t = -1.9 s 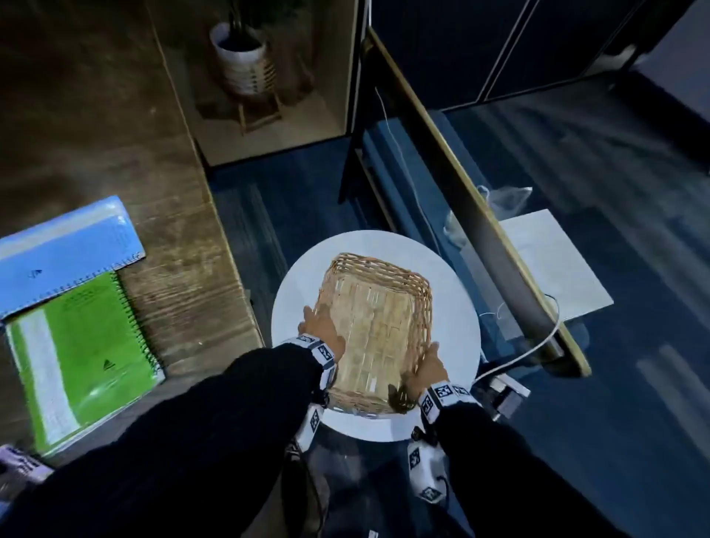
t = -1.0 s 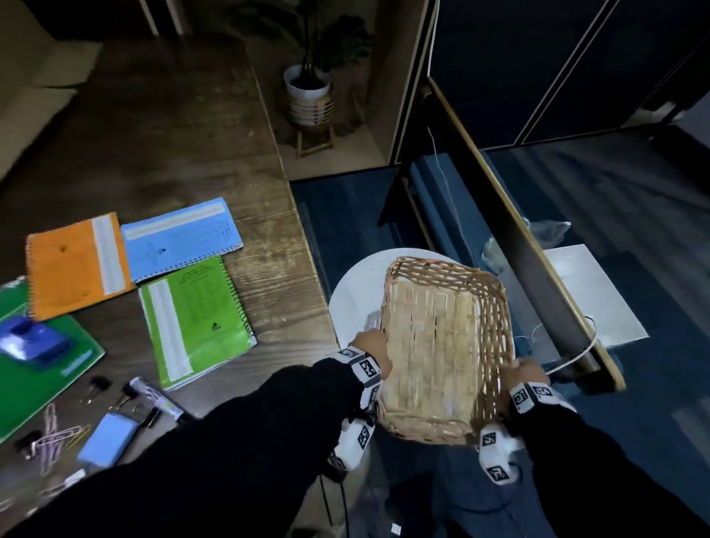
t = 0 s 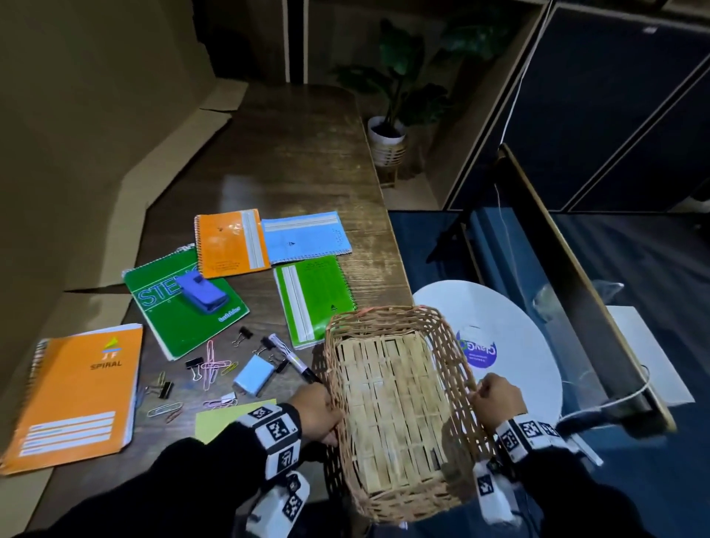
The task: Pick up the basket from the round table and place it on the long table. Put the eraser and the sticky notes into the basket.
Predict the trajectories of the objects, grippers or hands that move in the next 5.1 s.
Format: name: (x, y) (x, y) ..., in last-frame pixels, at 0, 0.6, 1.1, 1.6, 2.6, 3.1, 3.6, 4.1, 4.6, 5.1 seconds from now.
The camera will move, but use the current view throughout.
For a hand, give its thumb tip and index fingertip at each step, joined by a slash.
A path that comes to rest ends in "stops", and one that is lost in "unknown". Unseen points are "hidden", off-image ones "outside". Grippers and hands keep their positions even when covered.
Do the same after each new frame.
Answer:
wicker basket: (397, 408) (396, 411) (381, 399) stops
blue eraser: (254, 375) (254, 375) (254, 375) (248, 364) (408, 346) (406, 343) (412, 345) stops
yellow sticky notes: (231, 422) (231, 422) (231, 422) (231, 422) (231, 422) (251, 426) (227, 420) (382, 345) (371, 353) (366, 358)
left hand: (342, 408)/(329, 419) (303, 412)/(289, 433) (188, 425)/(177, 433) (218, 438)/(221, 425) (237, 451)/(254, 429) (240, 444)/(254, 399) (228, 410)/(239, 402) (223, 397)/(219, 372) (220, 427)/(219, 411) (218, 423)/(219, 412)
right hand: (470, 394)/(480, 396) (454, 397)/(469, 401) (260, 366)/(262, 341) (234, 373)/(243, 353) (391, 358)/(406, 362) (369, 358)/(387, 357) (249, 426)/(252, 399) (396, 377)/(386, 374) (393, 368)/(396, 370) (397, 367)/(396, 373)

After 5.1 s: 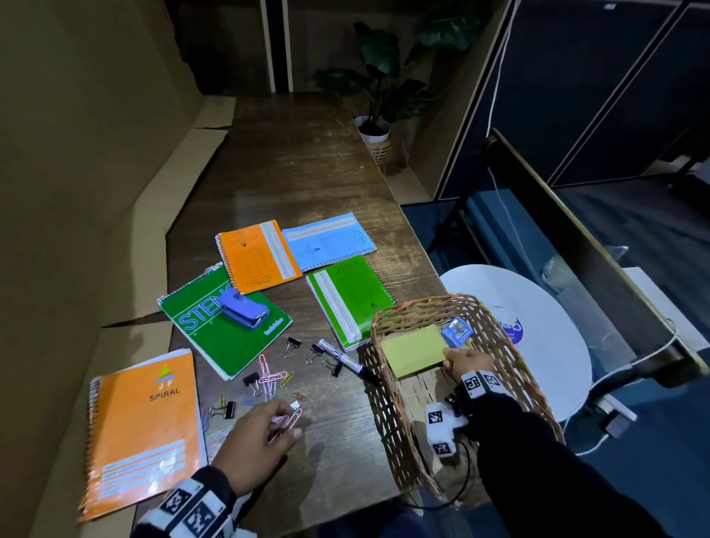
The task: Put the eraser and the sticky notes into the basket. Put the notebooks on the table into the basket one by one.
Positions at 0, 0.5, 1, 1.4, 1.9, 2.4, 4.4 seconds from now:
large orange spiral notebook: (144, 433) (144, 433) (149, 428) (140, 429) (242, 322) (476, 398) (453, 400)
left hand: (300, 431)/(299, 420) (217, 437)/(211, 434) (112, 446)/(89, 455) (83, 457)/(90, 461) (190, 332)/(200, 336) (440, 357)/(428, 352) (327, 303)/(331, 302)
right hand: (447, 353)/(448, 358) (417, 332)/(434, 344) (197, 425)/(204, 426) (190, 455)/(197, 457) (284, 341)/(279, 319) (495, 436)/(502, 427) (372, 276)/(372, 273)

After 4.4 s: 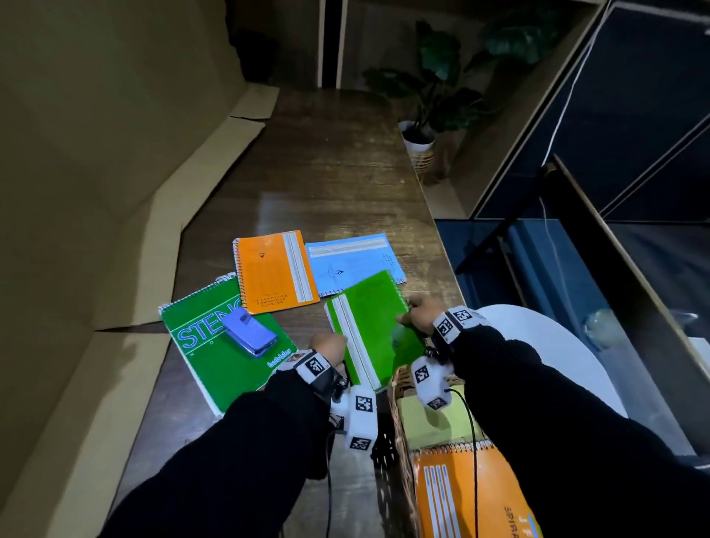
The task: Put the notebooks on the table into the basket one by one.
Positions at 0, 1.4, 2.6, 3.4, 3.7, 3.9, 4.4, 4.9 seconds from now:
light green spiral notebook: (374, 328) (489, 535) hidden outside hidden hidden hidden hidden
small orange spiral notebook: (275, 271) (275, 271) (273, 264) (517, 454) (505, 537) (501, 534) (447, 522) (447, 522)
left hand: (343, 340)/(347, 340) (449, 424)/(444, 412) (258, 275)/(254, 275) (464, 418)/(474, 426) (448, 464)/(442, 454) (435, 459)/(441, 452) (347, 395)/(353, 377) (179, 359)/(181, 358)
right hand: (398, 318)/(398, 313) (518, 516)/outside (297, 281)/(310, 282) (546, 490)/(567, 495) outside outside (423, 414)/(437, 393) (279, 331)/(288, 331)

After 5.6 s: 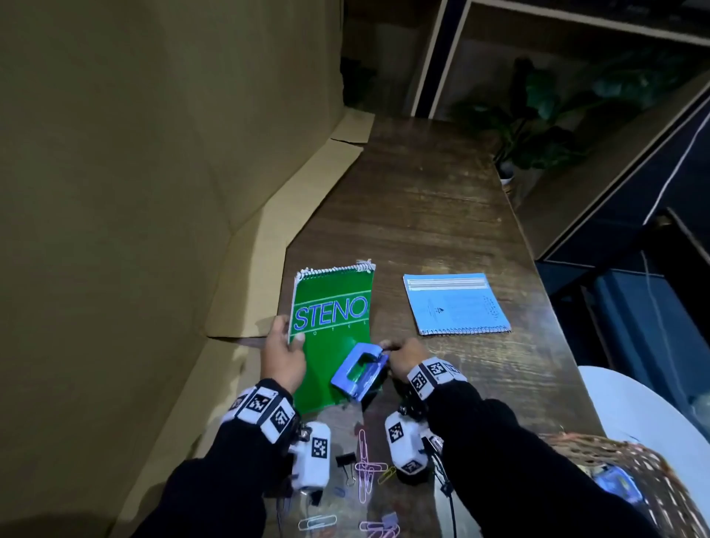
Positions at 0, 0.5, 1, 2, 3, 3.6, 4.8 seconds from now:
dark green steno notebook: (331, 333) (381, 282) outside outside stops
light blue spiral notebook: (455, 303) (455, 303) (455, 303) (455, 303) (484, 321) outside hidden
left hand: (299, 336)/(299, 322) (326, 298)/(335, 280) (697, 453)/outside (519, 356)/(509, 348) (437, 323)/(410, 316) (607, 461)/(625, 464) (286, 475)/(288, 461)
right hand: (387, 360)/(376, 357) (413, 329)/(421, 305) outside (672, 484)/(681, 512) (478, 332)/(478, 322) outside (357, 405)/(370, 352)

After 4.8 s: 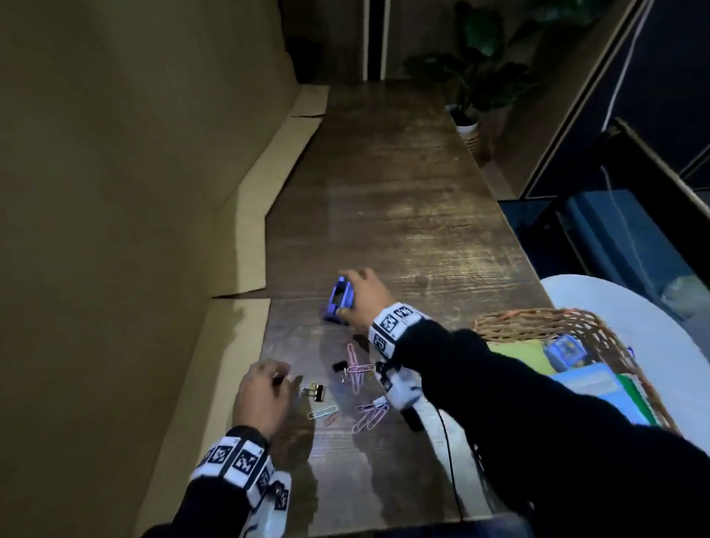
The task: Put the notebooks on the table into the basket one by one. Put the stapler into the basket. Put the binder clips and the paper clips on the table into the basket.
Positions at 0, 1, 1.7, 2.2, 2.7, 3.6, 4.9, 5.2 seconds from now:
blue-purple stapler: (339, 300) (529, 297) (513, 348) stops
black and white marker: (432, 362) (432, 362) (432, 362) (432, 362) (464, 365) (523, 371) hidden hidden
black binder clip: hidden (424, 370) (424, 370) (424, 370) (424, 370) (424, 370) (546, 402) (575, 439)
black binder clip: hidden (402, 349) (402, 349) (402, 349) (402, 349) (402, 349) hidden (516, 383)
left hand: (288, 379)/(289, 371) (264, 401)/(273, 375) (276, 401)/(278, 386) (284, 408)/(282, 390) (286, 422)/(274, 395) (283, 413)/(280, 387) (421, 351)/(419, 350) (542, 389)/(533, 388)
right hand: (334, 315)/(340, 276) (513, 302)/(522, 291) (502, 361)/(549, 323) (462, 329)/(469, 308) (428, 331)/(426, 315) (557, 352)/(563, 359) (535, 395)/(537, 381) (588, 436)/(593, 422)

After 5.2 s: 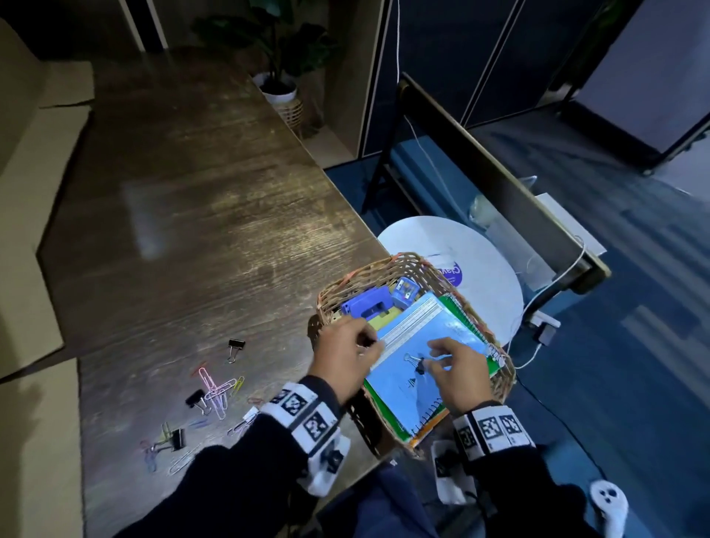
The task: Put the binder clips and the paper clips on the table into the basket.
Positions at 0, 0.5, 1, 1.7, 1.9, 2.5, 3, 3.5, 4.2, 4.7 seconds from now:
black binder clip: (364, 341) hidden hidden (423, 364) stops
black binder clip: (194, 398) (194, 398) (194, 398) (194, 398) (194, 398) (185, 399) (381, 366) (391, 367) stops
black binder clip: (176, 439) (176, 439) (176, 439) (176, 439) (176, 439) (176, 439) (180, 436) (179, 434) (386, 378) hidden
left hand: (381, 339)/(375, 341) (299, 336)/(294, 332) (247, 344)/(248, 342) (295, 425)/(295, 405) (195, 499)/(202, 491) (185, 514)/(185, 510) (192, 438)/(177, 421) (191, 441)/(189, 432) (405, 389)/(380, 361) (237, 420)/(238, 417)
right hand: (428, 359)/(430, 346) (423, 344)/(417, 332) (418, 368)/(415, 355) (344, 374)/(335, 361) (225, 393)/(205, 385) (193, 398)/(187, 386) (392, 369)/(394, 359) (447, 375)/(452, 357) (453, 370)/(458, 353) (418, 376)/(420, 358)

